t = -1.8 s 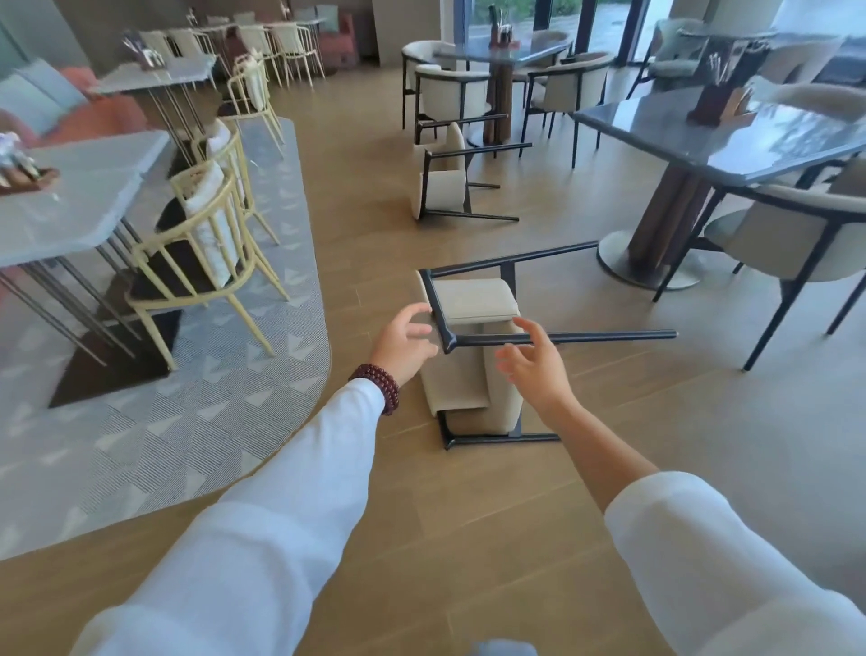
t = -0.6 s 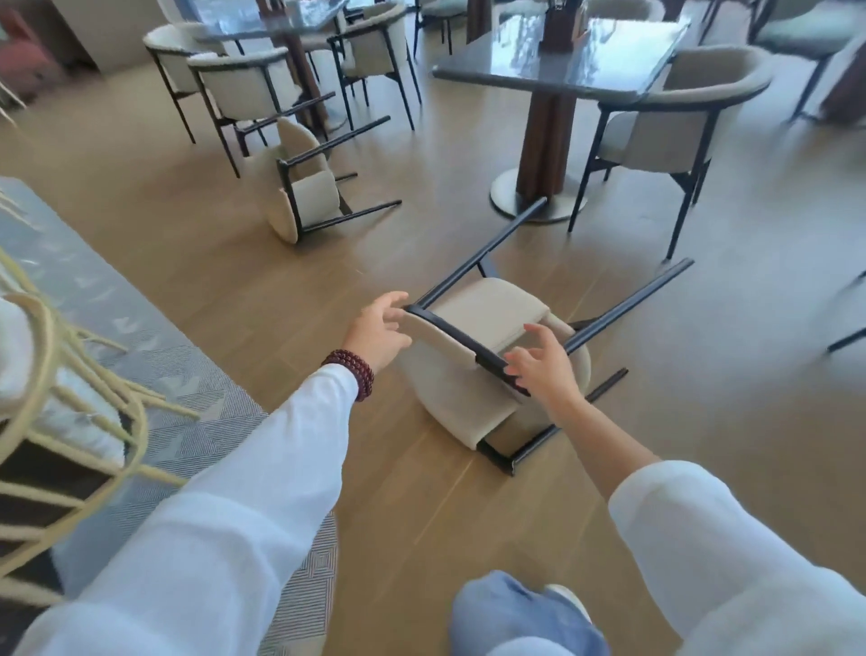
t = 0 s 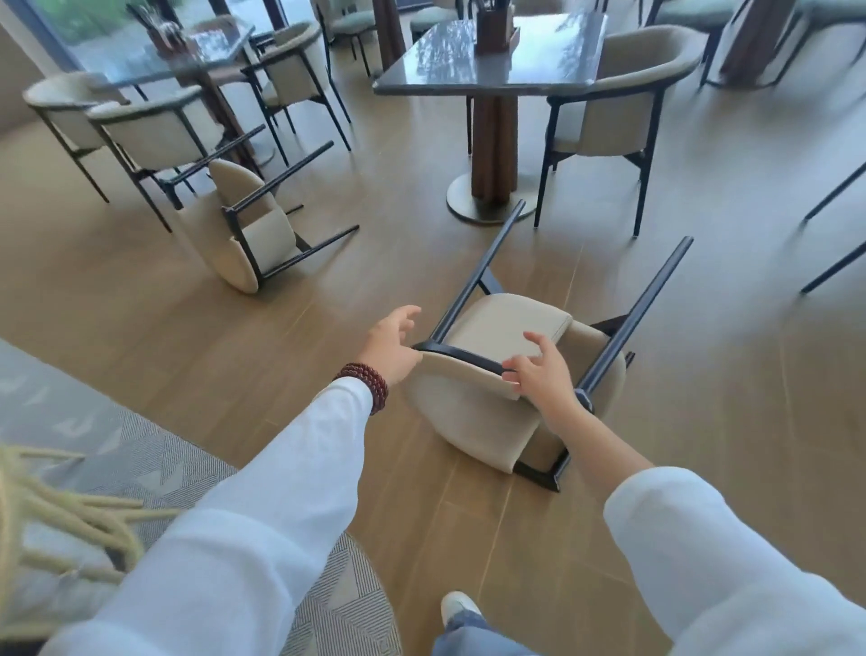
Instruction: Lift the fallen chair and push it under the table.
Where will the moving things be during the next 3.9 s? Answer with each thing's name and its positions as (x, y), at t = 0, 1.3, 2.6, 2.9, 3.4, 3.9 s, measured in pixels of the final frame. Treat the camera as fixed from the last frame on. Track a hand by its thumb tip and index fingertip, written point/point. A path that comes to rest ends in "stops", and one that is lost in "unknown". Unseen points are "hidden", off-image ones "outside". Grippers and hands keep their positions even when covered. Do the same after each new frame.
beige armchair with black legs: (514, 372) (514, 372) (532, 364) (535, 366) (546, 354) (564, 326)
left hand: (412, 357)/(418, 310) (417, 311)/(441, 292) (398, 378)/(421, 352) (404, 375)/(407, 356) (412, 362)/(421, 346) (446, 299)/(453, 290)
right hand: (515, 356)/(526, 333) (463, 364)/(487, 363) (380, 370)/(411, 395) (401, 370)/(423, 395) (408, 363)/(426, 381) (428, 324)/(449, 337)

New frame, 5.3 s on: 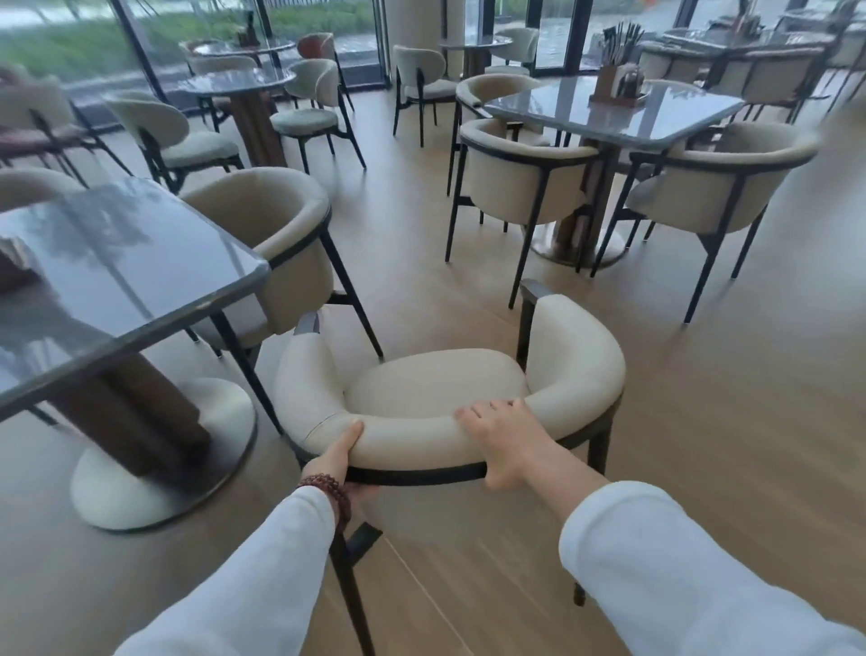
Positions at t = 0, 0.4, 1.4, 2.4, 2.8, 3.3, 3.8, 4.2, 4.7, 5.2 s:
beige armchair with black legs: (447, 399) (440, 396) (467, 473) (481, 448) (498, 452) (514, 519) (521, 535) (519, 532) (468, 474) (406, 418)
left hand: (365, 423)/(341, 451) (373, 422)/(355, 449) (363, 549)/(317, 551) (459, 587)/(450, 506) (457, 569)/(447, 514) outside/(530, 617) (490, 647)/(440, 647) outside (429, 554)/(434, 605) (328, 460)/(346, 516)
right hand: (486, 468)/(461, 416) (486, 470)/(455, 406) (517, 560)/(509, 488) (552, 597)/(499, 497) (560, 562)/(502, 508) (638, 586)/(564, 572) (591, 517)/(571, 466) (617, 546)/(619, 549) (540, 453)/(562, 461) (459, 362)/(494, 380)

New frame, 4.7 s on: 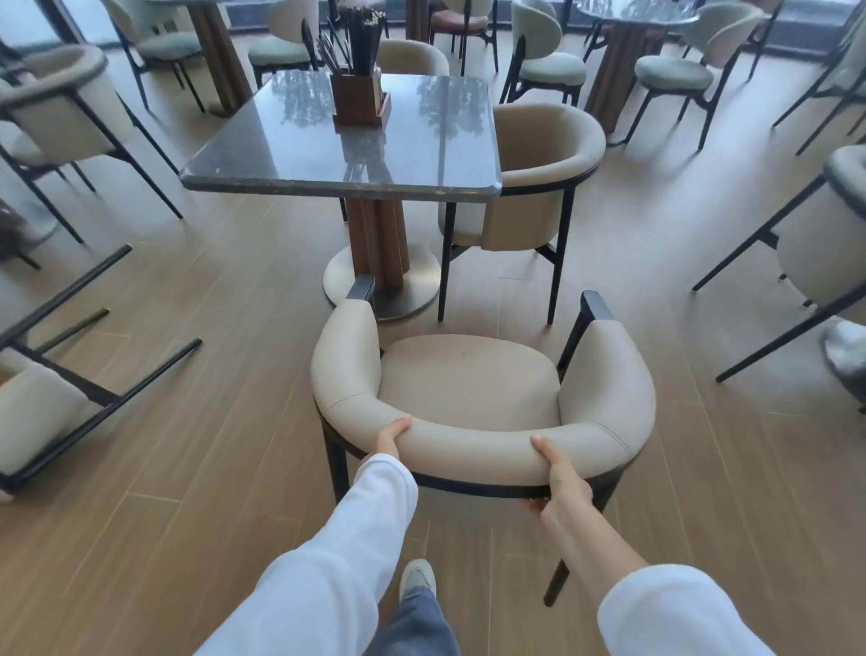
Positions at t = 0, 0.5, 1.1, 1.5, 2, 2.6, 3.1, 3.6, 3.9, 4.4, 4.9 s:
beige armchair with black legs: (474, 406) (471, 342) (462, 332) (420, 305) (379, 283) (369, 280) (360, 269) (420, 314) stops
left hand: (406, 412)/(394, 446) (406, 321)/(396, 364) (397, 318)/(392, 359) (350, 308)/(345, 341) (329, 295)/(317, 324) (326, 305)/(317, 332) (297, 295)/(291, 313) (161, 316)/(171, 326) (28, 351)/(45, 356) outside outside
right hand: (528, 438)/(552, 471) (534, 336)/(561, 377) (516, 339)/(541, 372) (465, 313)/(489, 339) (421, 286)/(438, 304) (405, 297)/(424, 315) (401, 280)/(422, 296) (276, 289)/(274, 297) (169, 303)/(177, 313) outside outside

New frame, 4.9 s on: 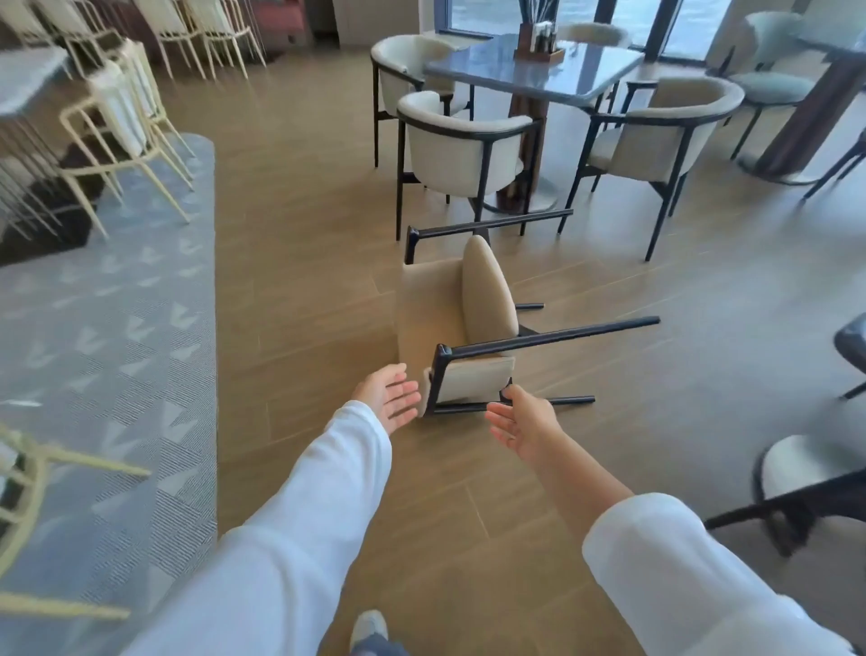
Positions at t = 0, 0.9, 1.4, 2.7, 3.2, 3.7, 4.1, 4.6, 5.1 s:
left hand: (406, 366)/(412, 377) (340, 227)/(344, 235) (332, 217)/(334, 225) (369, 284)/(369, 289) (399, 324)/(402, 318) (404, 332)/(407, 339) (409, 332)/(409, 345) (406, 342)/(406, 349) (403, 326)/(399, 333)
right hand: (501, 394)/(497, 397) (400, 264)/(401, 272) (378, 258)/(382, 268) (364, 311)/(378, 317) (391, 337)/(408, 335) (391, 351)/(394, 356) (389, 376)/(390, 382) (406, 374)/(406, 387) (403, 355)/(407, 369)

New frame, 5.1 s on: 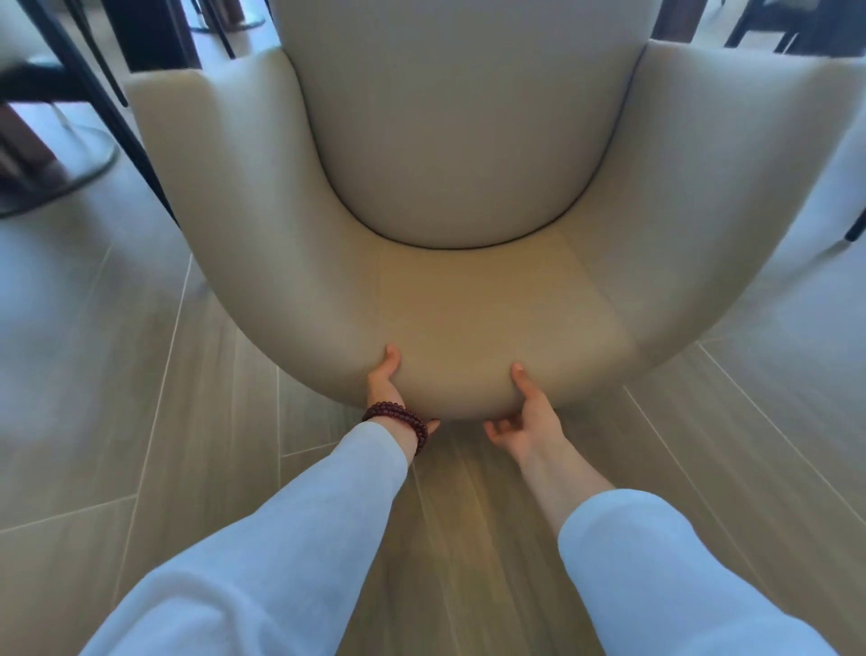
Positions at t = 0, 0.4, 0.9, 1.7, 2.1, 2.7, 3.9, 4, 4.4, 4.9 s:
beige armchair with black legs: (460, 216) (453, 95) outside outside outside outside outside outside outside outside
left hand: (408, 339)/(410, 371) (384, 202)/(381, 258) outside outside outside outside outside outside outside outside
right hand: (505, 361)/(512, 382) (503, 225)/(506, 259) outside/(520, 9) outside outside outside outside outside outside outside

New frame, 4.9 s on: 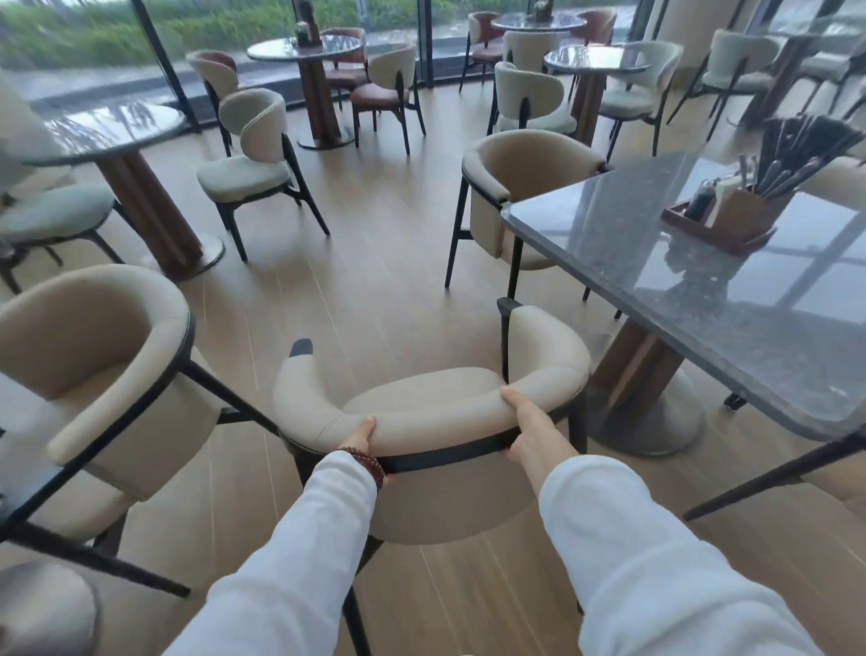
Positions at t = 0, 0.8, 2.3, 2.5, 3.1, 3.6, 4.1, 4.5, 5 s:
beige armchair with black legs: (433, 419) (405, 382) (513, 315) (499, 317) (479, 334) (461, 364) (458, 357) (478, 348) (519, 321)
left hand: (377, 411)/(366, 443) (373, 368)/(377, 395) (472, 278)/(466, 292) (467, 286)/(459, 301) (433, 323)/(419, 338) (409, 339)/(407, 350) (408, 403)/(446, 360) (437, 386)/(470, 357) (481, 352)/(511, 324)
right hand: (492, 386)/(515, 410) (472, 352)/(499, 369) (531, 322)/(545, 358) (518, 329)/(529, 362) (480, 373)/(495, 408) (455, 402)/(471, 432) (410, 399)/(450, 371) (445, 391)/(474, 364) (496, 361)/(524, 336)

